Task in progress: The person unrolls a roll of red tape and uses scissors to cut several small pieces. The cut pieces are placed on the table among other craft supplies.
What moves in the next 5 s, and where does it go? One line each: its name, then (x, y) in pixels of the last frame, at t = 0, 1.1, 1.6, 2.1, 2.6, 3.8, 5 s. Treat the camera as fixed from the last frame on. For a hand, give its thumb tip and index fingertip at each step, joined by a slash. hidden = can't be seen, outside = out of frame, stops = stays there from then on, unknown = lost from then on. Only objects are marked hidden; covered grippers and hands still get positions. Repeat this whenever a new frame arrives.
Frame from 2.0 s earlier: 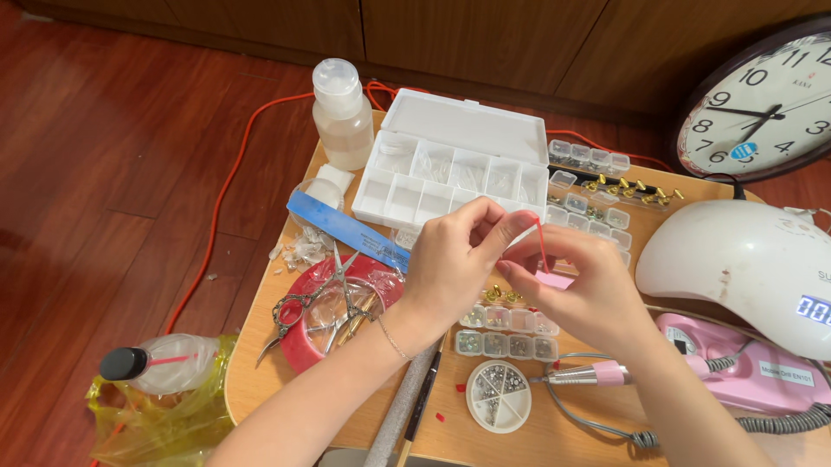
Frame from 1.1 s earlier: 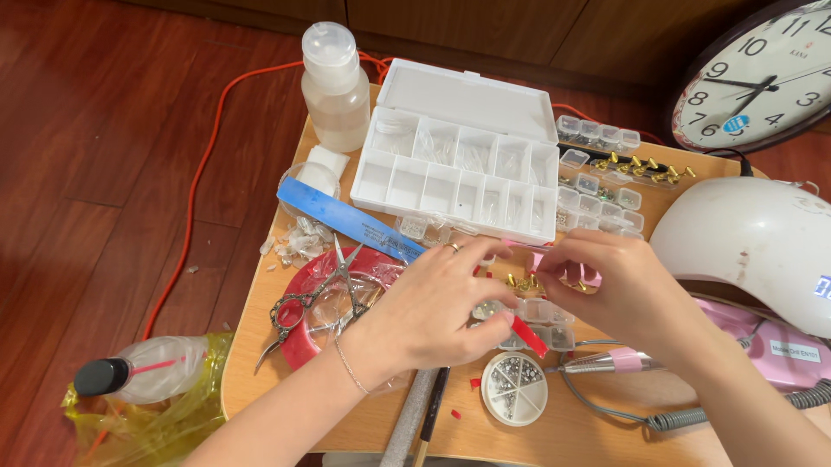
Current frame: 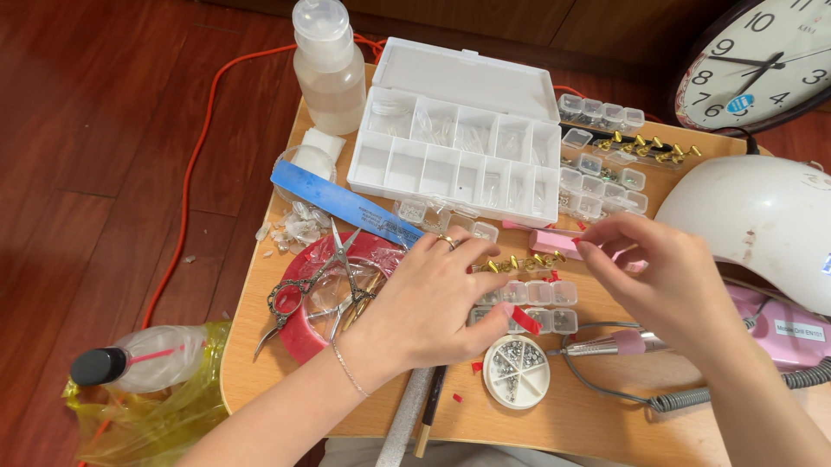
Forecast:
red tape strip: (525, 319) (504, 343) (502, 340) (503, 338) (507, 335) (502, 333) (294, 192)
small red tape piece: (576, 241) (499, 267) (494, 263) (491, 262) hidden (493, 262) hidden
row of gold nail stands: (522, 265) (480, 271) (479, 272) (480, 271) (482, 269) (502, 264) (520, 269)
left hand: (506, 309)/(506, 283) (485, 333)/(486, 301) (487, 331)/(475, 296) (490, 329)/(464, 300) (493, 328)/(467, 296) (492, 323)/(481, 285) (262, 206)/(320, 231)
right hand: (588, 249)/(584, 254) (508, 268)/(514, 266) (501, 265)/(519, 264) (500, 267)/(496, 260) (496, 274)/(498, 269) (527, 262)/(497, 243) (378, 284)/(391, 276)

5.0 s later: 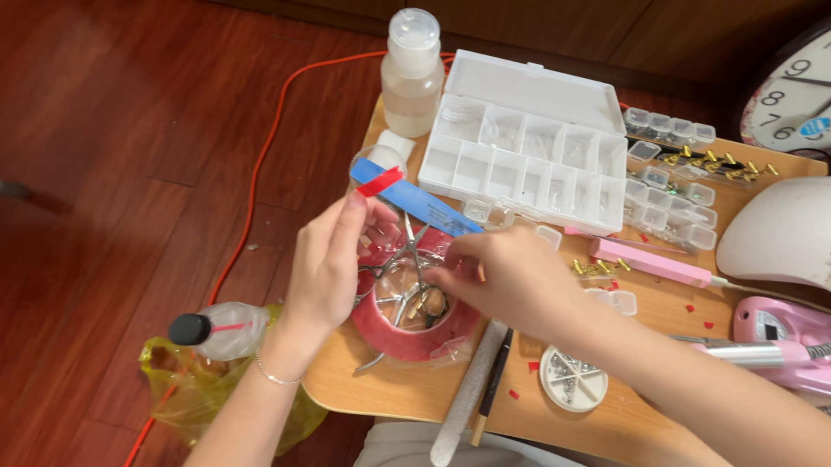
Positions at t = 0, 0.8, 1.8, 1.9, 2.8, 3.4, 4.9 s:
red tape strip: (379, 182) (425, 110) (579, 147) (585, 153) (597, 180) (596, 179) (603, 179)
ornate metal scissors: (408, 253) (498, 199) (671, 217) (667, 215) (624, 225) stops
left hand: (353, 192)/(396, 220) (409, 140)/(447, 159) (558, 156)/(568, 147) (562, 159)/(571, 144) (575, 182)/(585, 150) (575, 182)/(586, 149) (575, 183)/(593, 141)
right hand: (442, 275)/(452, 269) (537, 229)/(476, 236) (699, 229)/(649, 206) (652, 240)/(629, 195) (581, 234)/(570, 227) (585, 237)/(585, 241) (587, 242)/(595, 260)

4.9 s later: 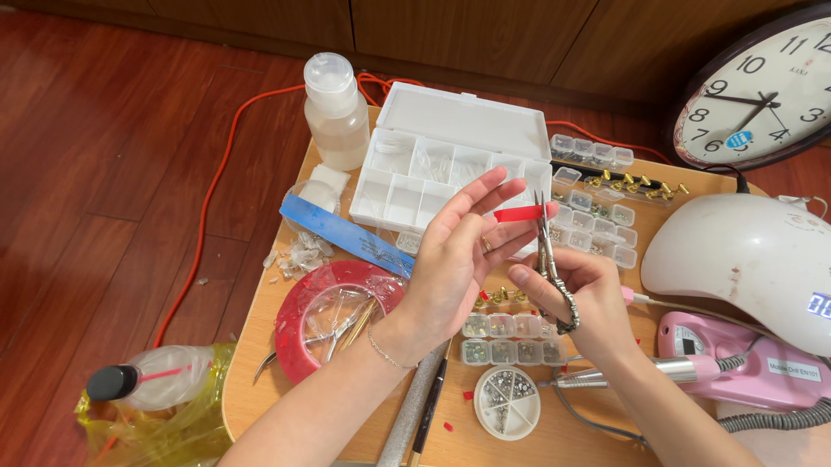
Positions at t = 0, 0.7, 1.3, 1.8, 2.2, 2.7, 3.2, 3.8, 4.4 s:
red tape strip: (518, 213) (518, 213) (520, 213) (520, 215) (497, 239) (399, 260) (348, 278) (438, 320) (471, 326)
ornate metal scissors: (548, 257) (545, 255) (544, 253) (557, 254) (558, 266) (551, 272) (415, 279) (430, 255) (453, 250)
small red tape piece: hidden hidden hidden (546, 206) (522, 226) (535, 226) (391, 233) (417, 239) (458, 234)
left hand: (491, 218)/(507, 176) (491, 223)/(509, 175) (498, 219)/(510, 176) (495, 226)/(485, 179) (479, 251)/(479, 207) (367, 272)/(367, 208) (337, 285)/(420, 318) (398, 315)/(460, 311) (442, 307)/(461, 335)
right hand: (514, 272)/(523, 289) (511, 272)/(517, 286) (509, 271)/(512, 280) (534, 268)/(543, 263) (540, 301)/(547, 301) (515, 314)/(518, 294) (410, 318)/(434, 288) (463, 253)/(460, 242) (468, 240)/(469, 246)

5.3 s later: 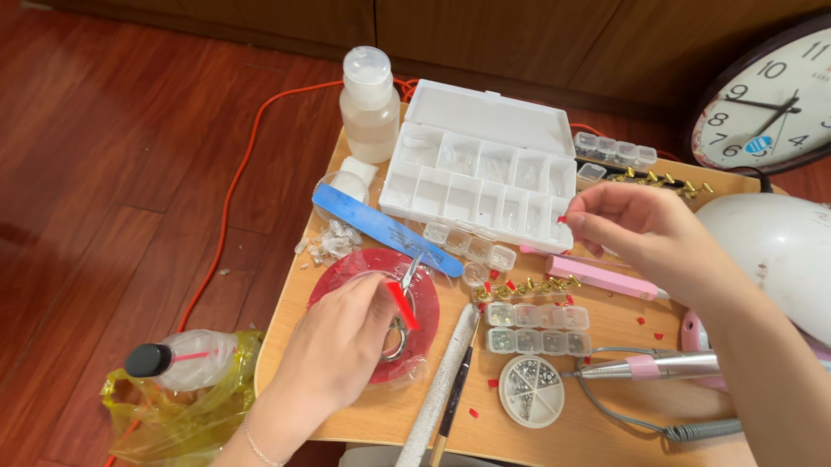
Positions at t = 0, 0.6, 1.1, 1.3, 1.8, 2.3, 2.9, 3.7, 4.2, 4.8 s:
red tape strip: (403, 305) (526, 346) (578, 357) (577, 364) (573, 363) (575, 364) (554, 353) (545, 349) stops
ornate metal scissors: (404, 292) (391, 299) (381, 305) stops
small red tape piece: (562, 219) (553, 274) hidden hidden hidden (531, 277) stops
left hand: (394, 284)/(384, 325) (499, 312)/(469, 300) (556, 337)/(531, 312) (561, 344)/(527, 311) (555, 342)/(525, 314) (555, 340)/(521, 314) (539, 336)/(525, 302) (534, 335)/(518, 307) (535, 335)/(523, 313) (535, 339)/(530, 302)
right hand: (570, 219)/(569, 232) (561, 285)/(557, 282) (550, 276)/(551, 270) (549, 277)/(550, 272) (547, 275)/(551, 272) (545, 273)/(547, 272) (540, 285)/(543, 279) (548, 313)/(535, 301) (553, 313)/(531, 295) (560, 298)/(558, 277)

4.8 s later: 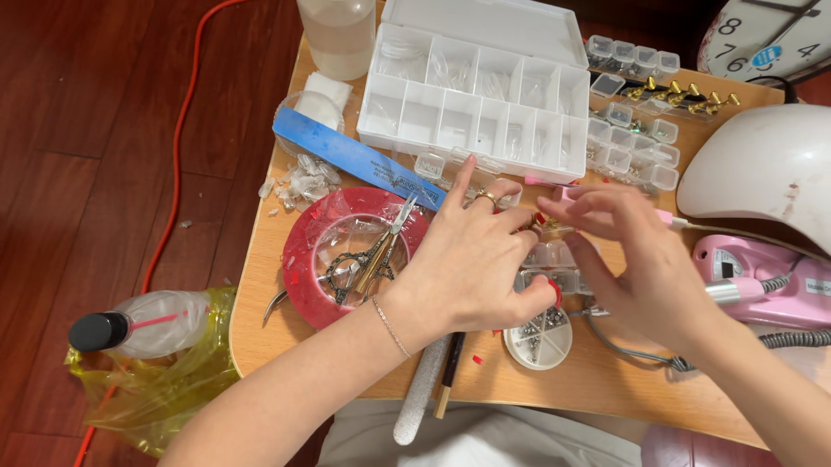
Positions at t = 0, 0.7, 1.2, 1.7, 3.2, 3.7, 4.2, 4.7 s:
left hand: (550, 283)/(539, 241) (548, 276)/(522, 248) (548, 270)/(545, 243) (544, 268)/(530, 256) (544, 266)/(518, 240) (540, 267)/(516, 240) (543, 268)/(517, 240) (541, 272)/(524, 253)
right hand: (577, 236)/(578, 212) (579, 249)/(582, 193) (572, 239)/(569, 200) (539, 231)/(528, 185) (551, 246)/(516, 187) (545, 235)/(520, 189) (541, 252)/(506, 190) (547, 248)/(510, 181)

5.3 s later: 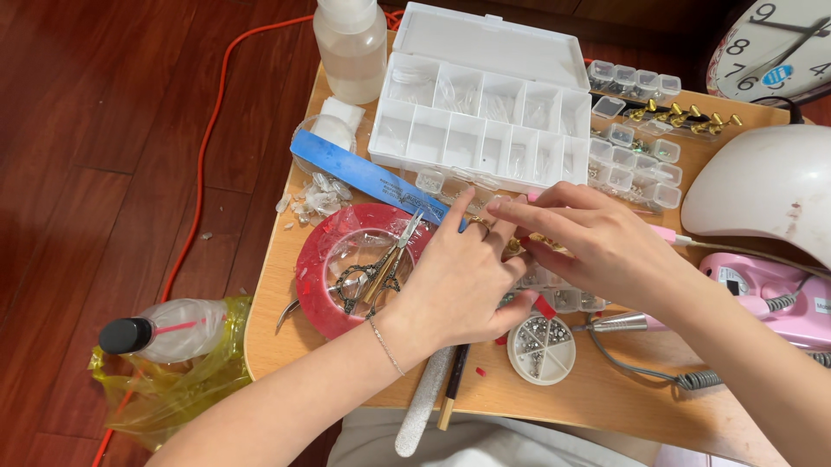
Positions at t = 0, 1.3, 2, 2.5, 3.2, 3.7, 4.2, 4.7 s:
red tape strip: (544, 306) (411, 225) (366, 209) (380, 178) (564, 133) (534, 159) (536, 167) (541, 171)
ornate metal scissors: (382, 269) (382, 269) (375, 297) (417, 262) (569, 184) (584, 238) (571, 228) (575, 226)
row of gold nail stands: (532, 244) (548, 268) stops
left hand: (537, 295)/(519, 265) (382, 235)/(417, 218) (326, 218)/(348, 199) (354, 199)/(399, 180) (549, 153)/(537, 118) (507, 167)/(511, 140) (515, 171)/(514, 140) (516, 172)/(516, 140)
right hand: (531, 245)/(498, 207) (545, 244)/(521, 194) (384, 300)/(381, 270) (416, 280)/(410, 231) (544, 207)/(566, 127) (533, 267)/(548, 255) (521, 248)/(524, 234) (525, 247)/(527, 234)

